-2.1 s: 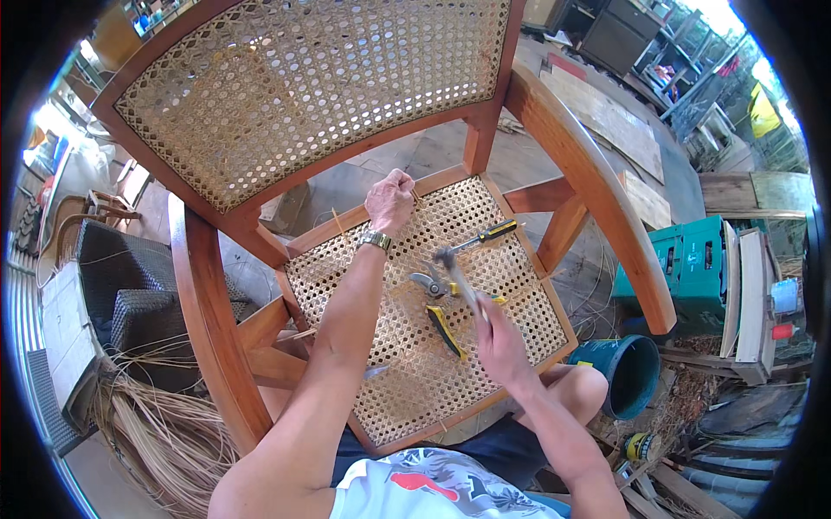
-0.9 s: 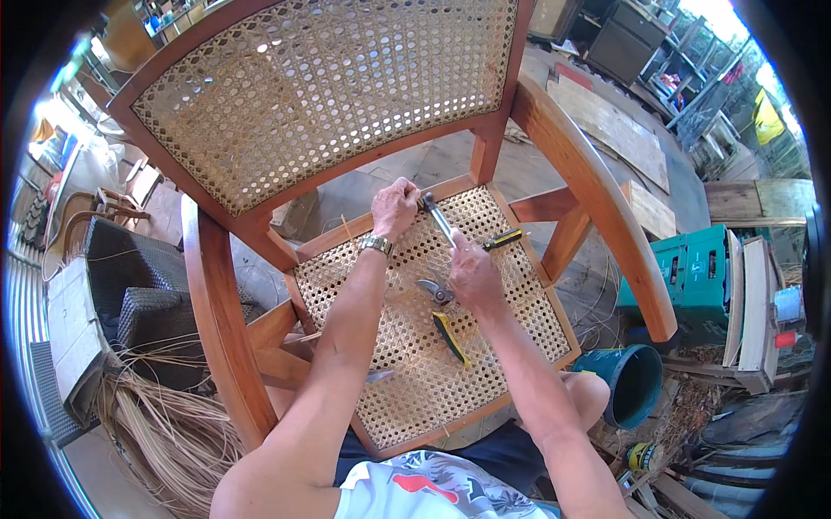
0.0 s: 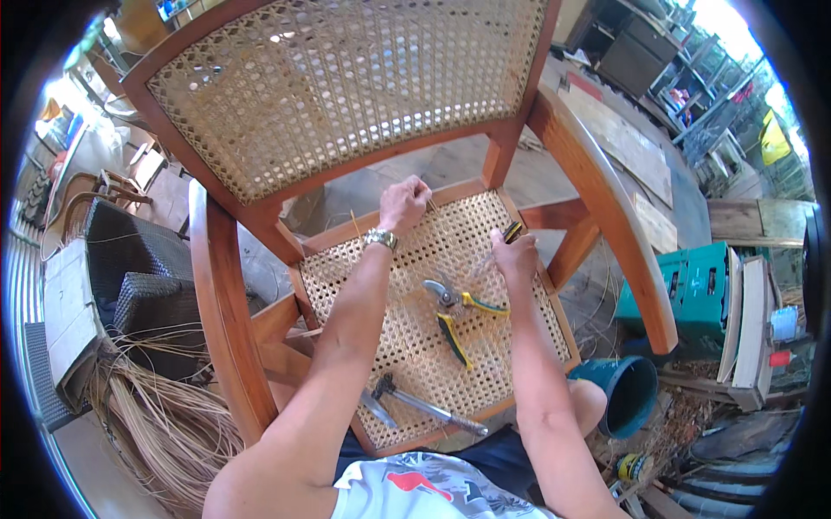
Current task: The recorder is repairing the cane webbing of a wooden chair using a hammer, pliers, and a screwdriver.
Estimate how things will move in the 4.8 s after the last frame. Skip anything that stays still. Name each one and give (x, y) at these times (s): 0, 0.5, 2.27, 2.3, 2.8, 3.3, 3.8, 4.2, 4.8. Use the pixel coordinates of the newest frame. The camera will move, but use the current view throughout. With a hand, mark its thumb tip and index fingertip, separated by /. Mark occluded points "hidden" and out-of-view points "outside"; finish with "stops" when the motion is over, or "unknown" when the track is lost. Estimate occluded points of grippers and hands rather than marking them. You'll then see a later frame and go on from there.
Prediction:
yellow-handled cutting pliers: (451, 304) (451, 304) (493, 316) (496, 317) (443, 247) (438, 228) (440, 229) (433, 276) (435, 300)
black and yellow screwdriver: (504, 239) (491, 195) (503, 294) stops
thin cane strand: (427, 196) (428, 195) (420, 191) (423, 191) (422, 191) (422, 190) (423, 190) (407, 178) (424, 196)
left hand: (429, 191)/(424, 191) (429, 191)/(424, 192) (423, 193)/(418, 194) (423, 193)/(418, 194) (422, 191)/(415, 193) (421, 190)/(415, 192) (423, 191)/(416, 193) (399, 176)/(402, 171) (420, 208)/(425, 199)
right hand: (499, 225)/(525, 235) (486, 189)/(486, 193) (498, 344)/(487, 325) (502, 345)/(488, 331) (449, 259)/(442, 260) (436, 241)/(436, 242) (437, 240)/(436, 244) (432, 306)/(448, 276) (425, 239)/(440, 207)

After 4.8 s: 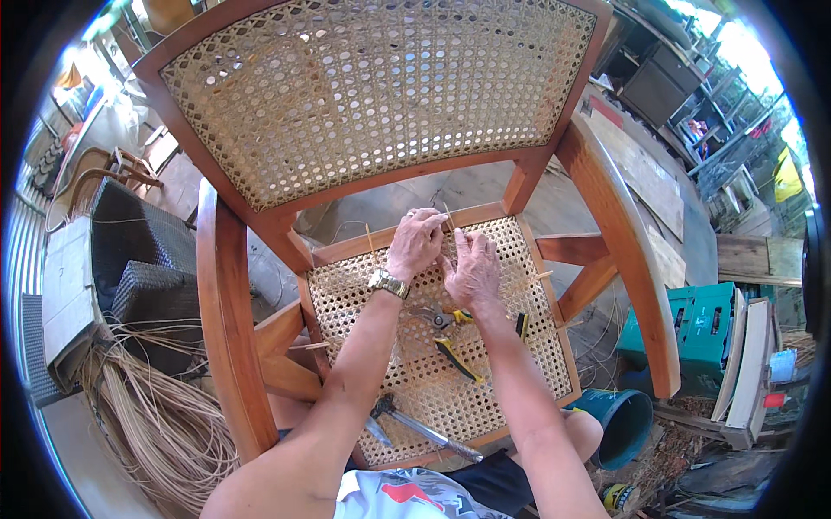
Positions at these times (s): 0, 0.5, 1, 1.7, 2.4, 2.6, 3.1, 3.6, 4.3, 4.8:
left hand: (439, 227)/(445, 218) (441, 224)/(442, 219) (448, 223)/(446, 222) (450, 224)/(448, 226) (452, 224)/(446, 231) (451, 222)/(445, 225) (448, 226)/(439, 220) (439, 206)/(429, 210) (438, 206)/(428, 208) (447, 214)/(437, 210)
right hand: (440, 259)/(459, 228) (442, 257)/(459, 229) (449, 241)/(456, 227) (453, 228)/(456, 225) (450, 228)/(456, 230) (453, 228)/(457, 230) (456, 228)/(461, 226) (457, 230)/(458, 222) (464, 245)/(456, 229) (461, 254)/(463, 229)

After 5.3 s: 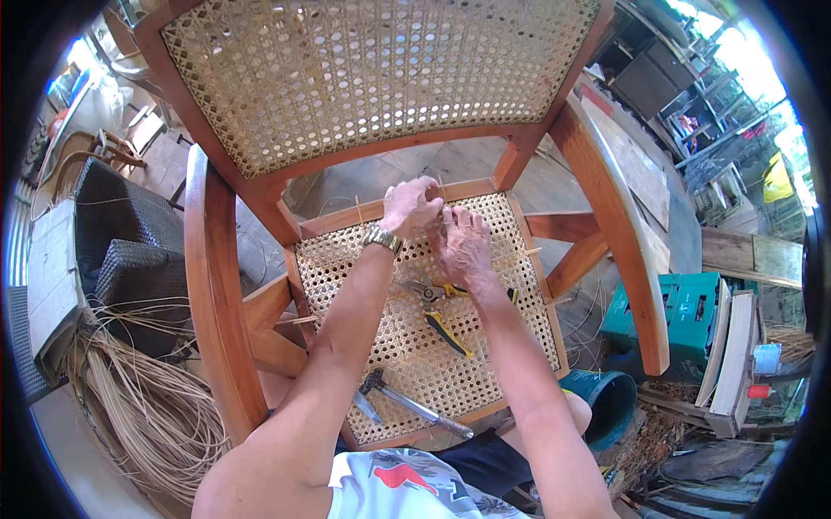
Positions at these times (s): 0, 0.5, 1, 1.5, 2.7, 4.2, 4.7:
black and yellow screwdriver: (510, 297) (510, 297) (510, 297) (510, 297) (510, 297) (510, 297) (512, 316)
left hand: (437, 204)/(434, 188) (446, 195)/(444, 190) (442, 191)/(436, 190) (436, 210)/(427, 193) (436, 212)/(428, 205) (438, 213)/(440, 206) (437, 209)/(438, 204)
right hand: (432, 233)/(448, 209) (434, 244)/(447, 213) (442, 214)/(450, 208) (451, 219)/(454, 209) (444, 219)/(449, 206) (447, 222)/(454, 204) (500, 316)/(519, 320)

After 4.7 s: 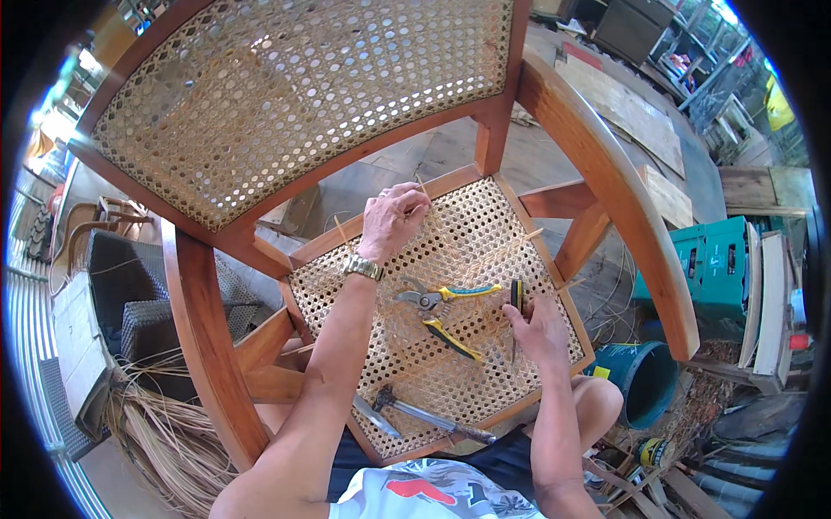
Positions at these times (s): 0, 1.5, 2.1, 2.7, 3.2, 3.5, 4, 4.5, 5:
black and yellow screwdriver: (515, 311) (436, 178) (440, 180) (510, 206) (481, 202) (481, 200) (426, 181) (421, 176) (439, 177)
right hand: (510, 310)/(533, 310) (429, 182)/(439, 170) (432, 185)/(444, 176) (498, 196)/(499, 200) (473, 193)/(471, 197) (472, 192)/(473, 195) (422, 196)/(428, 189) (419, 192)/(414, 182) (431, 197)/(444, 182)

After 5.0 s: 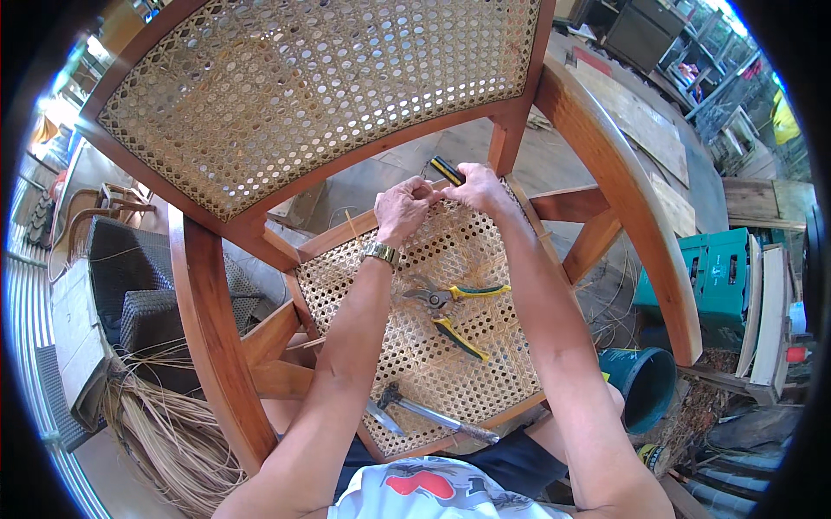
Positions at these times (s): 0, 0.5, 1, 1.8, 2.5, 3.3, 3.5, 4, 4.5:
black and yellow screwdriver: (452, 175) (442, 183) (446, 182) (452, 178) (454, 186) (498, 257) stops
left hand: (439, 195)/(428, 192) (430, 190)/(424, 189) (434, 188)/(425, 187) (446, 186)/(438, 183) (435, 200)/(432, 187) (437, 200)/(433, 187) (440, 199)/(437, 186) (441, 202)/(437, 184) (445, 186)/(443, 176)
right hand: (443, 194)/(455, 180) (443, 207)/(452, 192) (442, 204)/(455, 192) (451, 204)/(456, 199) (443, 204)/(456, 202) (480, 288)/(496, 265) (444, 373)/(455, 348) (469, 345)/(488, 318) (415, 409)/(422, 364)

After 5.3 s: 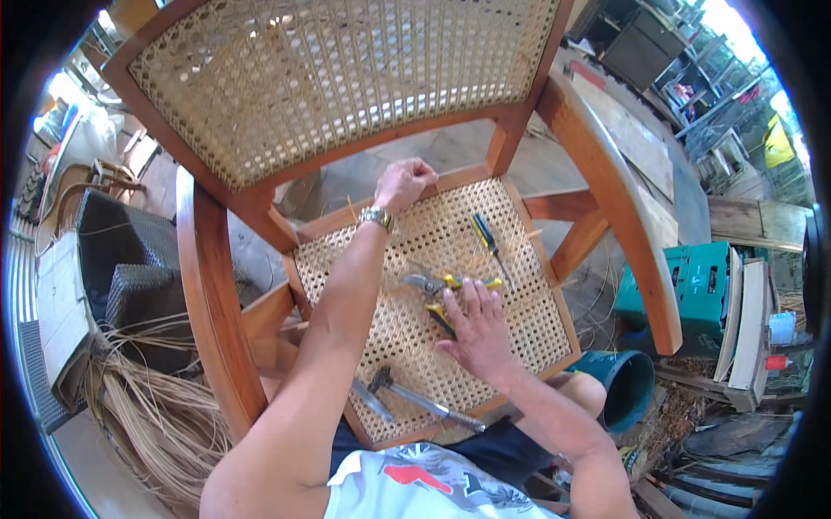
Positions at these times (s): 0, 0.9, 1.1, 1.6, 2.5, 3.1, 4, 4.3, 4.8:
yellow-handled cutting pliers: (438, 289) (437, 228) (438, 216) (437, 210) (426, 284) (439, 314) stops
black and yellow screwdriver: (492, 247) (492, 247) (492, 247) (492, 247) (492, 247) (488, 216) (486, 183) (484, 187) (482, 189)
thin cane strand: (435, 178) (427, 172) (428, 170) (420, 163) (404, 149) hidden hidden hidden hidden
right hand: (439, 346)/(449, 292) (441, 237)/(428, 242) (438, 222)/(430, 229) (429, 218)/(430, 217) (423, 319)/(436, 293) (473, 223)/(491, 217) (496, 172)/(490, 179) (491, 174)/(487, 182) (491, 184)/(484, 185)

